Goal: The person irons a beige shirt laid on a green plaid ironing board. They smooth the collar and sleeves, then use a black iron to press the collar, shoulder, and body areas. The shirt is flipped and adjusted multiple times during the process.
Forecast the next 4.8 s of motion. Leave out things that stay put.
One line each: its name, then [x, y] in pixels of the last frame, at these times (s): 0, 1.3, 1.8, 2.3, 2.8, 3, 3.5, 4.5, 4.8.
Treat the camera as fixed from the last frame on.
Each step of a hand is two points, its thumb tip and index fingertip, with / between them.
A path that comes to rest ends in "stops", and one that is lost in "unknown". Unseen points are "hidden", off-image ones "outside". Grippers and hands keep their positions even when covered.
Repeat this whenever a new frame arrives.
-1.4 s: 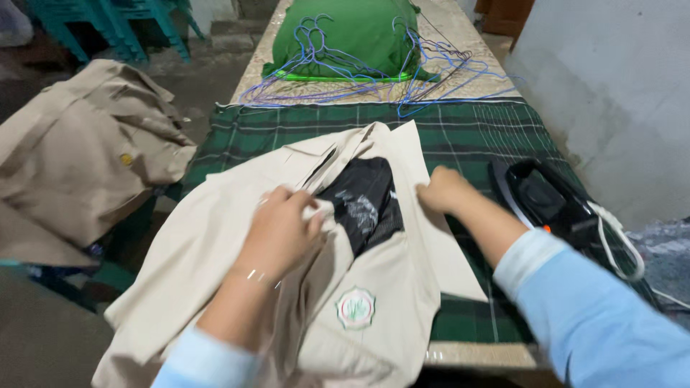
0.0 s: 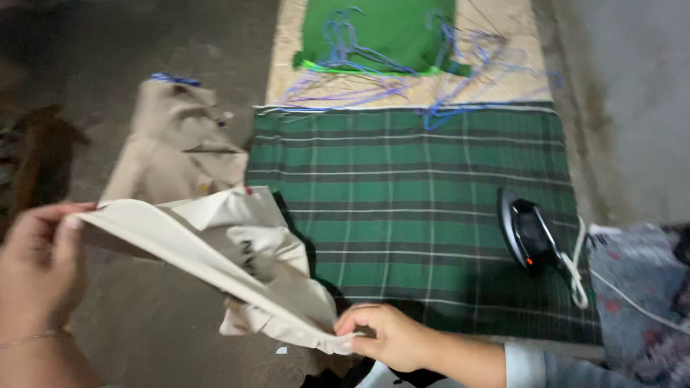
light beige shirt with flag patch: [232, 259] [361, 243] [354, 249] [349, 252] stops
black clothes iron: [528, 233] [524, 210] [460, 244] [439, 216] [415, 182] [414, 177] [435, 214] [438, 227] [419, 194]
left hand: [79, 209]/[81, 205] [371, 160]/[351, 135] [338, 233]/[319, 213] [336, 232]/[318, 214] [337, 233]/[319, 216] [336, 235]/[318, 218] [339, 240]/[320, 220] [363, 254]/[343, 233] [348, 257]/[327, 240]
right hand: [349, 345]/[346, 339] [526, 231]/[555, 215] [463, 247]/[487, 247] [438, 212]/[458, 214] [413, 171]/[433, 171] [411, 164]/[431, 163] [437, 202]/[456, 206] [437, 215]/[456, 217] [417, 181]/[435, 180]

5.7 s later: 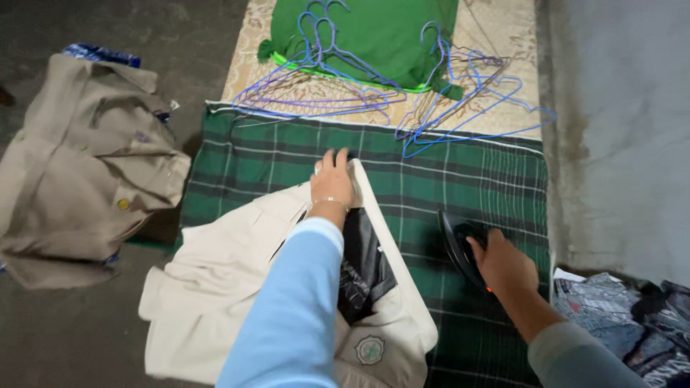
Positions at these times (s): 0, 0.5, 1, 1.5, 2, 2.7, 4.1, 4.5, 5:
light beige shirt with flag patch: [291, 280] [279, 302] [280, 345] [277, 352] [284, 349] [263, 380] hidden outside [372, 291]
black clothes iron: [467, 248] [495, 272] stops
left hand: [346, 179]/[343, 151] [341, 236]/[339, 223] outside outside/[252, 385] [225, 335]/[228, 343] outside unknown
right hand: [468, 237]/[490, 239] [429, 277]/[403, 290] [394, 288]/[379, 291] [395, 303]/[381, 299] [409, 365]/[390, 363] [403, 376]/[387, 365] unknown

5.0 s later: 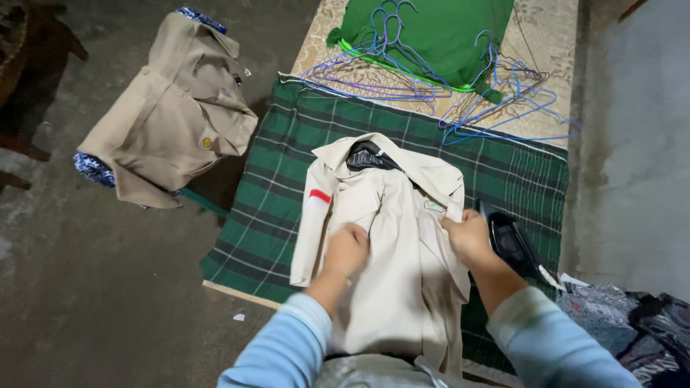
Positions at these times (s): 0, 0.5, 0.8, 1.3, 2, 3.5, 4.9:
light beige shirt with flag patch: [388, 248] [387, 252] [387, 250] [379, 253] [373, 242] stops
left hand: [361, 228]/[361, 231] [362, 208]/[342, 197] [359, 197]/[351, 190] [348, 197]/[342, 195] [379, 259]/[377, 259] [382, 259]/[380, 259] [383, 258]/[372, 243]
right hand: [442, 220]/[449, 220] [461, 251]/[465, 249] [458, 257]/[454, 250] [449, 271]/[448, 274] [412, 267]/[405, 265] [388, 265]/[388, 265] [389, 259]/[386, 254]

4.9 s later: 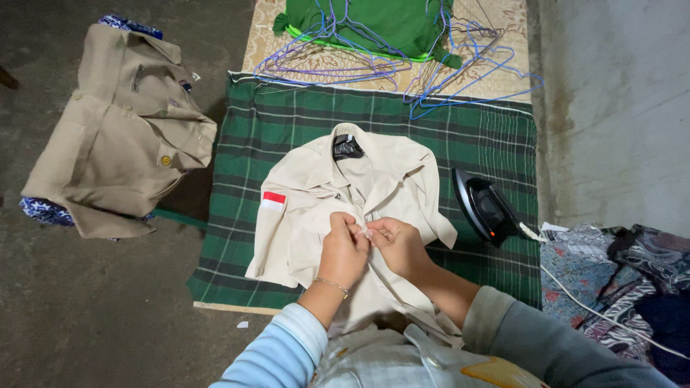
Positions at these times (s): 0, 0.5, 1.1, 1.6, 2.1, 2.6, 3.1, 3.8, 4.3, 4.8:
light beige shirt with flag patch: [350, 221] [353, 227] [351, 218] [346, 218] [348, 218] [355, 214] [353, 211] [233, 212] outside outside
black clothes iron: [485, 207] [485, 207] [497, 150] [480, 161] stops
left hand: [366, 234]/[352, 222] [363, 240]/[349, 231] [358, 238]/[343, 230] [356, 234]/[341, 227] [299, 175]/[298, 173] [295, 165]/[293, 160] [279, 151]/[276, 149] outside outside outside
right hand: [373, 233]/[369, 228] [445, 203]/[444, 193] [486, 173]/[486, 164] [385, 224]/[385, 215] [413, 165]/[405, 158] [405, 150]/[404, 145] [399, 152]/[398, 143] outside unknown

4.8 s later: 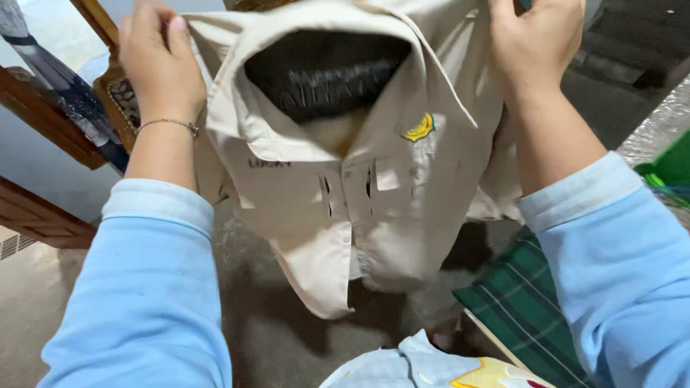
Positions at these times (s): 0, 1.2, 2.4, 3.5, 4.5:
light beige shirt with flag patch: [350, 156] [349, 100] [463, 95] [390, 94] [433, 249]
left hand: [174, 30]/[171, 21] [292, 25]/[288, 17] outside [455, 56]/[464, 46] [481, 174]/[481, 176]
right hand: outside [498, 28]/[506, 27] [604, 110]/[611, 116] [346, 168]/[340, 167] [327, 319]/[331, 319]

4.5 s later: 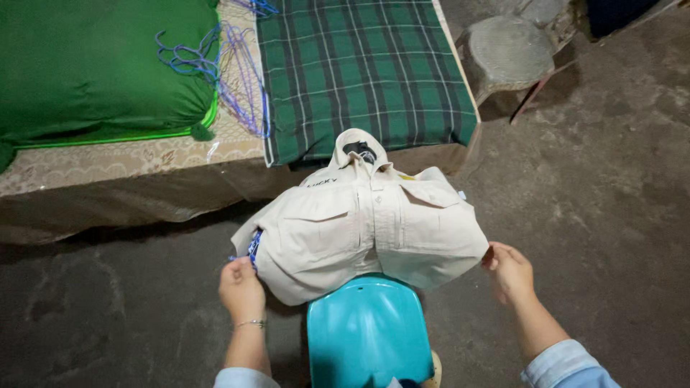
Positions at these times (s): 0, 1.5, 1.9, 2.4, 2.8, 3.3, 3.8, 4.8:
light beige shirt with flag patch: [364, 224] [365, 225] [367, 225] [361, 209] [368, 217] [369, 210] [374, 207] [361, 205]
left hand: [244, 255]/[243, 254] [246, 215]/[253, 218] [236, 229]/[239, 229] [227, 213]/[235, 216] [240, 225]/[243, 227] [368, 219]/[361, 212] [390, 219]/[382, 201] [370, 245]/[366, 240]
right hand: [495, 240]/[488, 241] [494, 206]/[475, 206] [503, 209]/[496, 203] [495, 190]/[484, 196] [487, 211]/[480, 205] [488, 219]/[467, 213] [492, 208]/[468, 208] [470, 192]/[474, 191]

